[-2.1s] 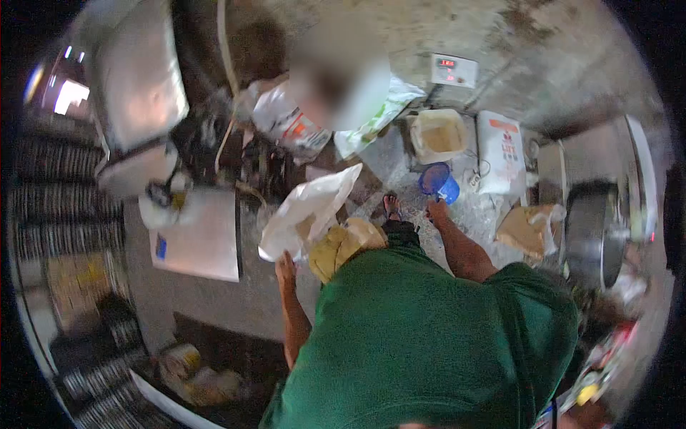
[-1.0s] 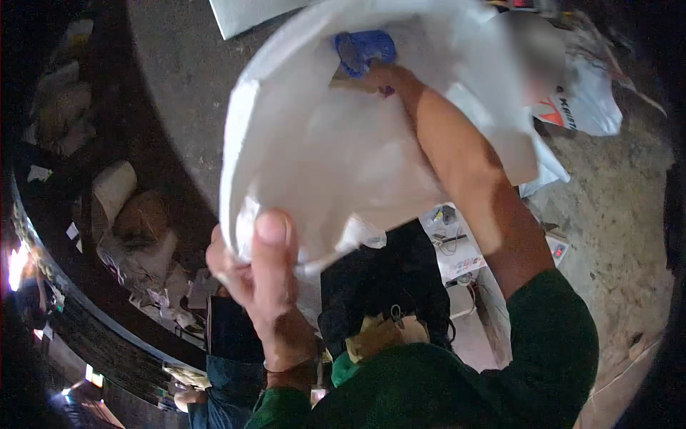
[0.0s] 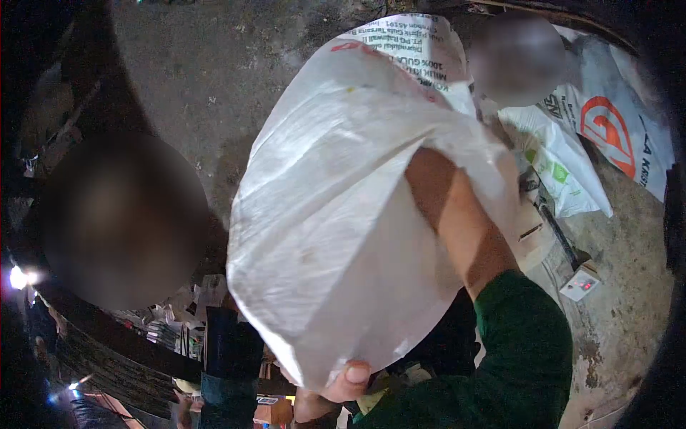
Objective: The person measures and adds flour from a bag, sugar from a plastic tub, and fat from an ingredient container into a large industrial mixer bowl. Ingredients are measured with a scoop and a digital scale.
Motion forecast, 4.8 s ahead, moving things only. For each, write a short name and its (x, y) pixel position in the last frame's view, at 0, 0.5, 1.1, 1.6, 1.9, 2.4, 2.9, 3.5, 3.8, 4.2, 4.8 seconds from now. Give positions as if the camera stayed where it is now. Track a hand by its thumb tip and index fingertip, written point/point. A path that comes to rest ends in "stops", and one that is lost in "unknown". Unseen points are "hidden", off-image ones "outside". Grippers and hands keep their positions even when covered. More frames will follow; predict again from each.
blue plastic scoop: (394, 130) (410, 130) (538, 380) (551, 341) (518, 308) (534, 332) (532, 333) (536, 334) (543, 330) stops
white woven sugar sack: (359, 204) (539, 306) (574, 324) (612, 329) (597, 289) (584, 283) (576, 254) (579, 291) (580, 283) (569, 259) (569, 253)
left hand: (353, 369)/(333, 327) outside/(422, 411) (428, 421)/(415, 409) unknown
right hand: (388, 134)/(393, 126) (426, 160)/(422, 149) (510, 406)/(512, 372) (520, 361)/(514, 359) (510, 303)/(508, 305) (529, 327)/(528, 325) (531, 326)/(529, 325) (533, 330)/(531, 329) (538, 326)/(534, 325) (536, 326)/(538, 327) (540, 328)/(538, 328)

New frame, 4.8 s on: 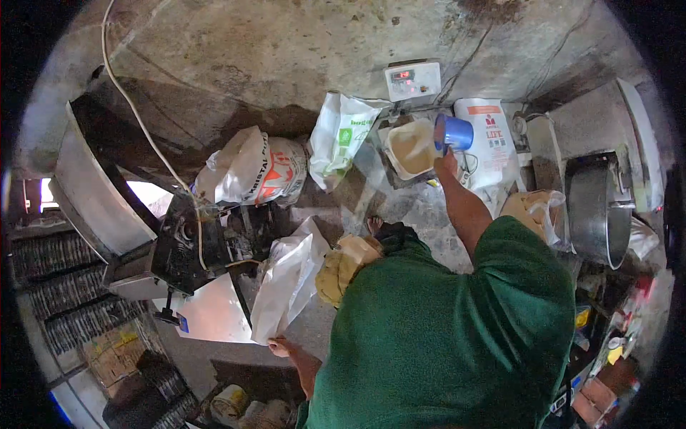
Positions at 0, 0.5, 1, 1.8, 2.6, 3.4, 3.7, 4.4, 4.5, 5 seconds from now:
blue plastic scoop: (453, 133) (452, 150) (451, 145) (453, 125) (454, 147) (448, 129) (451, 129) (449, 149) (449, 147) (425, 155)
left hand: (265, 338)/(270, 336) (268, 337)/(277, 336) (270, 337)/(276, 335) (273, 335)/(282, 334) (271, 334)/(282, 335) (275, 336)/(285, 336) (275, 337)/(284, 335) (274, 331)/(282, 331) stops
right hand: (436, 155)/(445, 149) (439, 166)/(445, 161) (438, 169)/(445, 161) (437, 155)/(448, 143) (441, 166)/(448, 160) (435, 163)/(444, 148) (436, 161)/(445, 147) (439, 172)/(445, 162) (439, 171)/(445, 161) (420, 172)/(421, 167)

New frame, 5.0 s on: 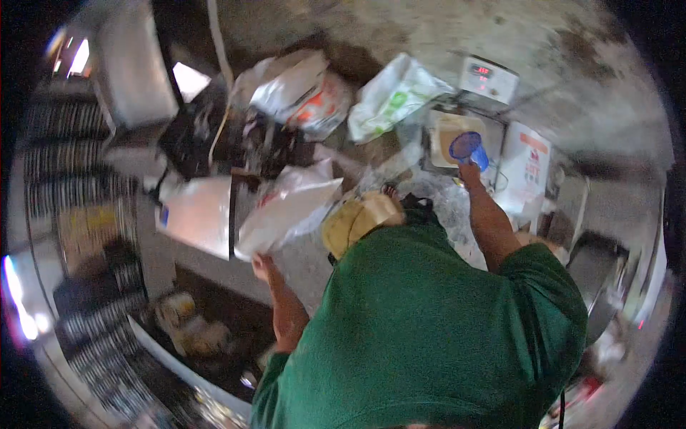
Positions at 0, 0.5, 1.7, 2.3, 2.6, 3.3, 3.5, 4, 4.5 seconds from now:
blue plastic scoop: (468, 151) (322, 195) hidden hidden hidden hidden hidden hidden hidden
square white plastic tub: (450, 137) (450, 137) (450, 137) (450, 137) (450, 137) (449, 146) (449, 142) (487, 203) (501, 322)
left hand: (255, 253)/(259, 250) (252, 258)/(260, 260) (162, 198)/(155, 187) (307, 209)/(303, 204) (344, 239)/(340, 242) (368, 261)/(358, 267) (369, 249)/(360, 252) (389, 210)/(387, 209) (497, 273)/(495, 279)
right hand: (457, 164)/(460, 160) (356, 199)/(352, 189) (421, 271)/(421, 269) (454, 231)/(453, 231) (485, 184)/(486, 183) (466, 157)/(470, 155) (463, 163)/(470, 159) (482, 227)/(485, 238) (493, 352)/(488, 351)

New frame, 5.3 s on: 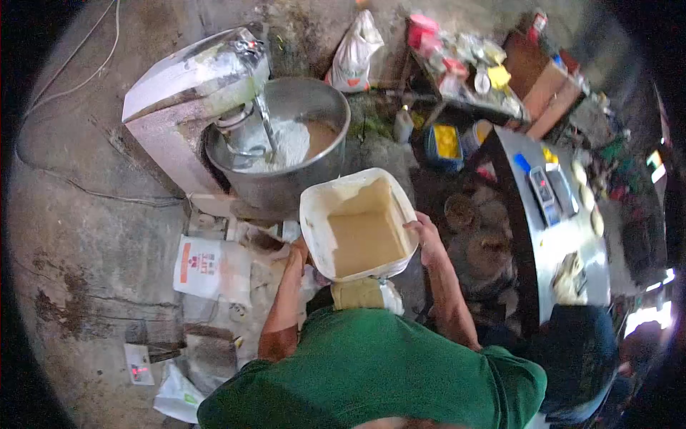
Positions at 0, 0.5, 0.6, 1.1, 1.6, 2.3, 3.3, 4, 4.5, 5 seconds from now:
square white plastic tub: (358, 225) (331, 145) (329, 142) (308, 134) (302, 133) (303, 118) (200, 277) (206, 276) (206, 276) hidden
left hand: (308, 236)/(315, 238) (276, 149)/(286, 155) (273, 143)/(281, 146) (282, 152)/(288, 156) (299, 124)/(296, 134) (284, 143)/(299, 146) (187, 251)/(187, 252) (238, 244)/(238, 246) (284, 283)/(284, 285) (351, 264)/(352, 264)
right hand: (408, 226)/(411, 214) (369, 89)/(360, 93) (360, 86)/(353, 87) (318, 82)/(316, 84) (312, 107)/(309, 109) (320, 56)/(320, 55) (272, 161)/(276, 157) (270, 158)/(276, 158) (329, 187)/(331, 189) (459, 257)/(458, 259)

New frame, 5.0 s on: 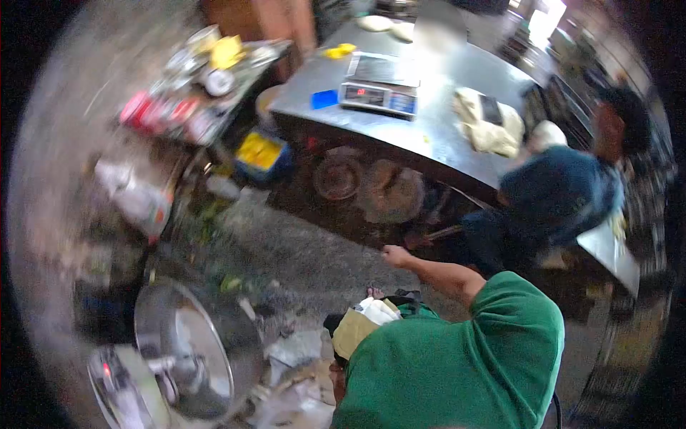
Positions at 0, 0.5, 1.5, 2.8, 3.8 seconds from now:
left hand: (335, 361)/(336, 358) (279, 300)/(283, 299) (222, 220)/(227, 221) (206, 217)/(211, 218) (159, 141)/(164, 142)
right hand: (383, 256)/(385, 254) (324, 220)/(328, 220) (316, 165)/(319, 168) (259, 132)/(262, 133) (249, 118)/(251, 120)

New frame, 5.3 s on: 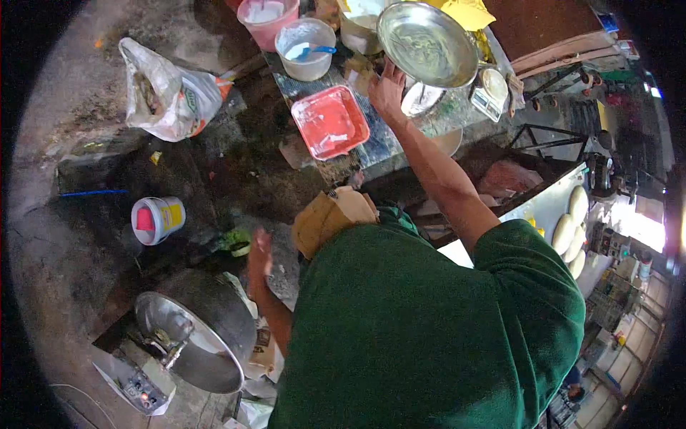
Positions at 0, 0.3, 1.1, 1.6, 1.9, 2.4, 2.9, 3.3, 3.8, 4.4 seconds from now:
gold foil packet: (359, 73) (358, 72) (399, 204) (369, 259) (377, 279) (407, 229) (392, 221) (392, 222) (384, 224) (372, 234)
left hand: (266, 237)/(260, 230) (276, 256)/(273, 249) (301, 200)/(305, 185) (352, 217)/(360, 220) (372, 268)/(376, 259) (373, 265)/(363, 248) (348, 240)/(342, 222) (351, 230)/(342, 216) (359, 239)/(348, 224) (329, 240)/(338, 237)
right hand: (373, 77)/(391, 55) (365, 87)/(373, 78) (409, 202)/(411, 202) (436, 256)/(404, 259) (391, 258)/(352, 260) (429, 231)/(413, 207) (427, 236)/(421, 202) (431, 248)/(430, 216) (429, 244)/(421, 220) (414, 248)/(402, 217)

